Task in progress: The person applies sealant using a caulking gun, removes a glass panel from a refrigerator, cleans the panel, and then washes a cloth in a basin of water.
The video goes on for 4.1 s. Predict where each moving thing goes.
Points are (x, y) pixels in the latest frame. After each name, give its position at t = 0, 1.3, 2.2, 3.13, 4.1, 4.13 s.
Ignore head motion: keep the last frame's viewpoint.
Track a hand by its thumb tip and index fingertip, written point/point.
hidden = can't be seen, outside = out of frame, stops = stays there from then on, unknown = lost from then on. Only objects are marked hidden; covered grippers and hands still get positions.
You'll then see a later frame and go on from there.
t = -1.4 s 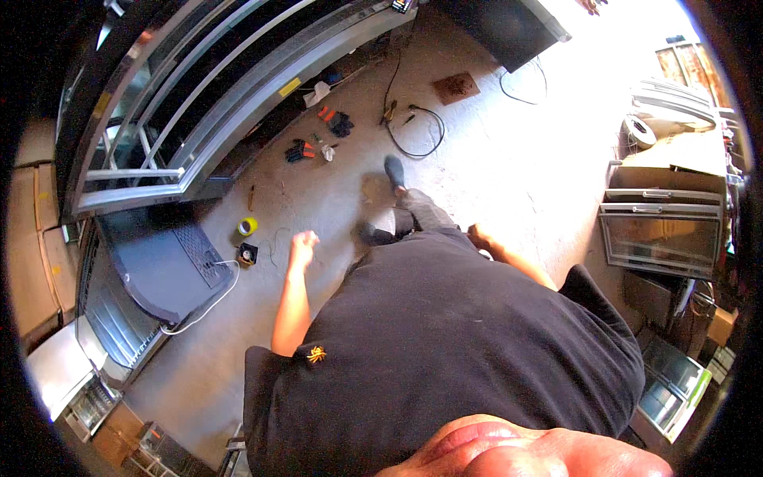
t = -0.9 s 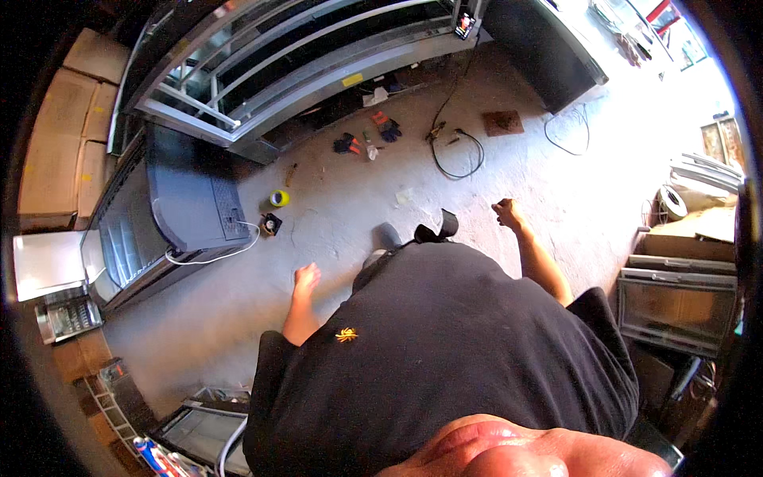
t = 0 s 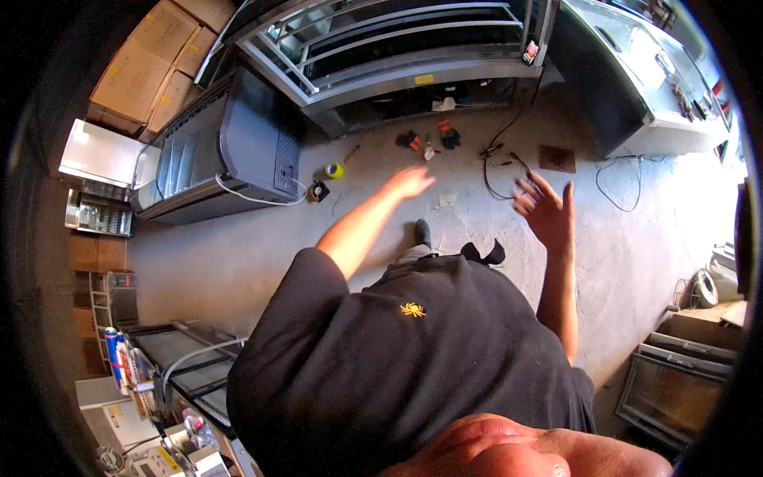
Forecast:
pinkish-brown cloth: (684, 106) (684, 106) (684, 106) (713, 114) hidden hidden
left hand: (430, 188)/(420, 173) (410, 181)/(407, 185) (643, 140)/(641, 141) (714, 110)/(713, 110) unknown
right hand: (566, 183)/(527, 171) (520, 302)/(516, 310) (602, 284)/(597, 288) (702, 250)/(698, 251) (727, 242)/(725, 244) (732, 238)/(730, 240)

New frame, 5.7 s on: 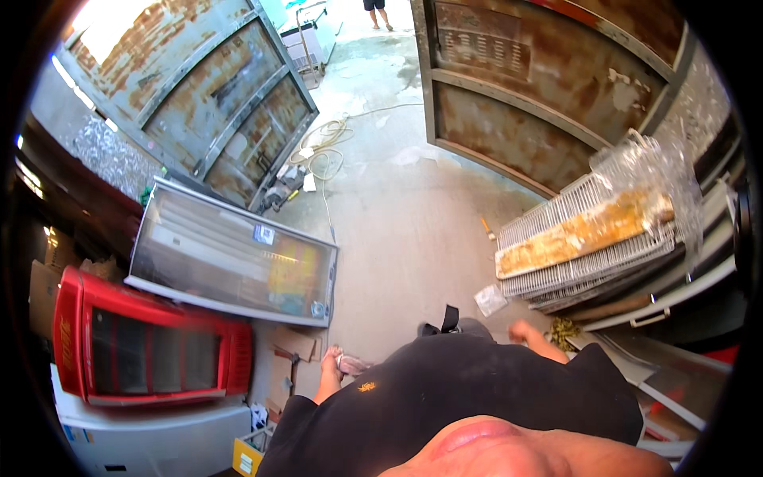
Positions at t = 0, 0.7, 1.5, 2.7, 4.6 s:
pinkish-brown cloth: (352, 365) (309, 207) (323, 93) (372, 2) outside
left hand: (337, 348)/(339, 349) (301, 219)/(303, 216) (314, 106)/(315, 110) (361, 1)/(363, 1) (356, 4)/(356, 6)
right hand: (508, 338)/(510, 338) (434, 147)/(438, 152) (408, 128)/(409, 131) (398, 38)/(399, 41) (394, 24)/(396, 24)

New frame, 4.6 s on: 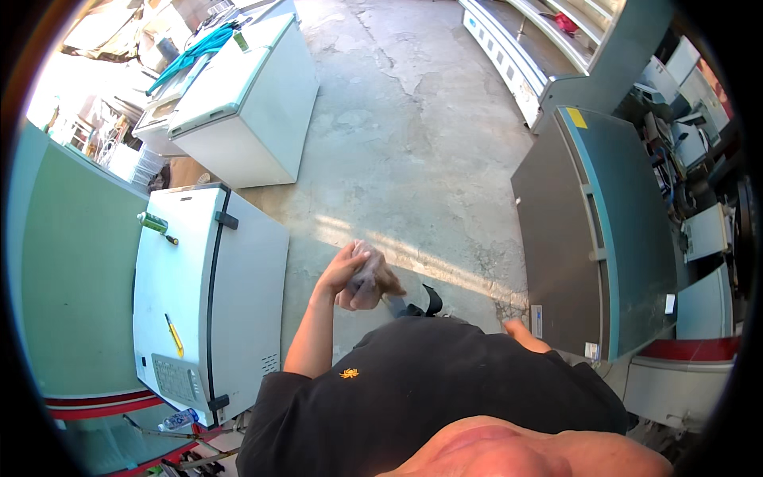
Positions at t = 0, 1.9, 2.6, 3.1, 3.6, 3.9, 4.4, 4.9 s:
pinkish-brown cloth: (368, 277) (317, 52) (309, 11) (309, 11) outside (281, 0) (270, 2) outside
left hand: (368, 251)/(371, 244) (315, 48)/(315, 52) (304, 12)/(302, 15) (304, 10)/(303, 13) outside/(286, 0) (277, 0)/(276, 2) (267, 2)/(267, 4) outside
right hand: (500, 321)/(505, 325) (391, 5)/(392, 8) (378, 11)/(380, 13) outside outside outside outside outside

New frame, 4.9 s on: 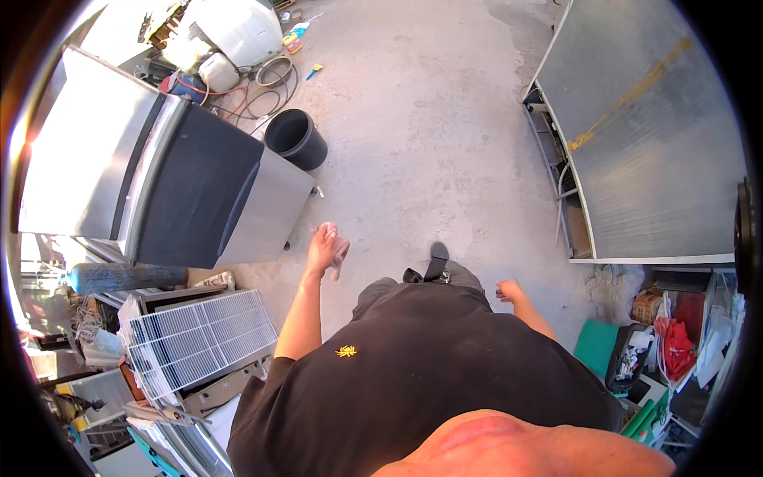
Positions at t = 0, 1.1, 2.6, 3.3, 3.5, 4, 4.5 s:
pinkish-brown cloth: (336, 250) (328, 12) (273, 60) (280, 72) (277, 57) (291, 50) (294, 51)
left hand: (333, 238)/(331, 231) outside/(331, 1) (273, 60)/(265, 63) (276, 72)/(278, 76) (270, 62)/(272, 62) (286, 46)/(288, 47) (290, 47)/(292, 47)
right hand: (495, 282)/(496, 285) (333, 27)/(323, 24) (272, 58)/(271, 57) (277, 65)/(277, 67) (276, 48)/(275, 51) (290, 43)/(289, 45) (294, 44)/(293, 46)

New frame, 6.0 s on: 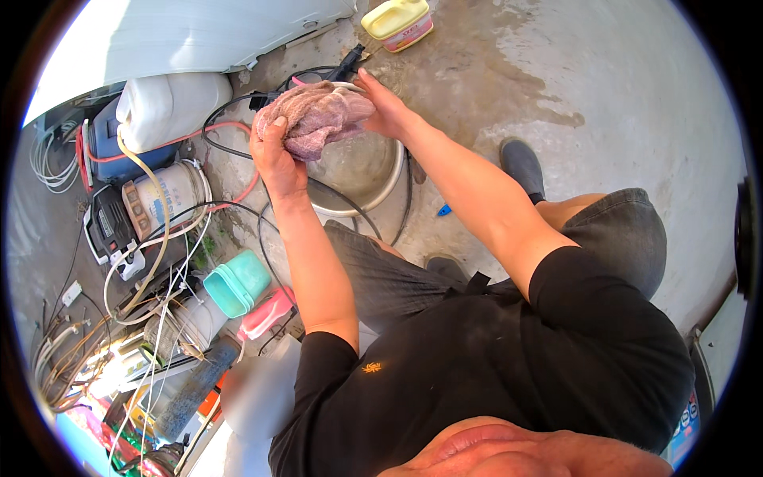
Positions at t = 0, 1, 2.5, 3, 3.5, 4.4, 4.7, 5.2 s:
pinkish-brown cloth: (316, 116) (372, 42) (350, 145) (362, 144) (319, 125) (373, 75) (392, 62) (381, 75)
left hand: (281, 120)/(285, 98) (352, 13)/(345, 22) (346, 129)/(337, 134) (354, 136)/(346, 131) (278, 129)/(281, 107) (351, 64)/(364, 58) (368, 60)/(377, 55) (367, 59)/(382, 58)
right hand: (362, 71)/(350, 85) (417, 35)/(432, 31) (454, 43)/(444, 53) (376, 92)/(378, 95) (342, 78)/(320, 95) (370, 70)/(381, 56) (387, 58)/(389, 55) (367, 75)/(375, 63)

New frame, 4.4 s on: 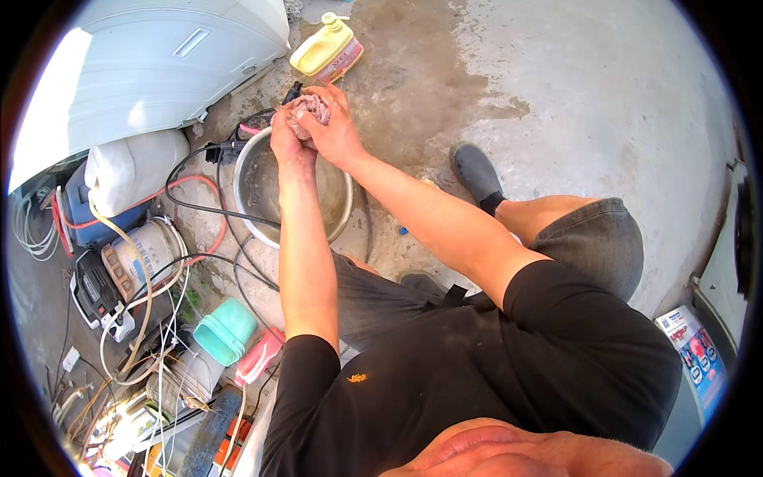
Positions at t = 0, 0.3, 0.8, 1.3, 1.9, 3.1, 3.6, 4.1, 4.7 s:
pinkish-brown cloth: (309, 114) (325, 97) (316, 114) (322, 91) hidden hidden hidden hidden hidden
left hand: (288, 107)/(299, 98) (303, 99)/(311, 92) (302, 98)/(317, 94) (298, 82)/(316, 80) unknown
right hand: (303, 111)/(313, 95) (319, 95)/(320, 91) (298, 119)/(305, 104) (322, 47)/(313, 57) unknown

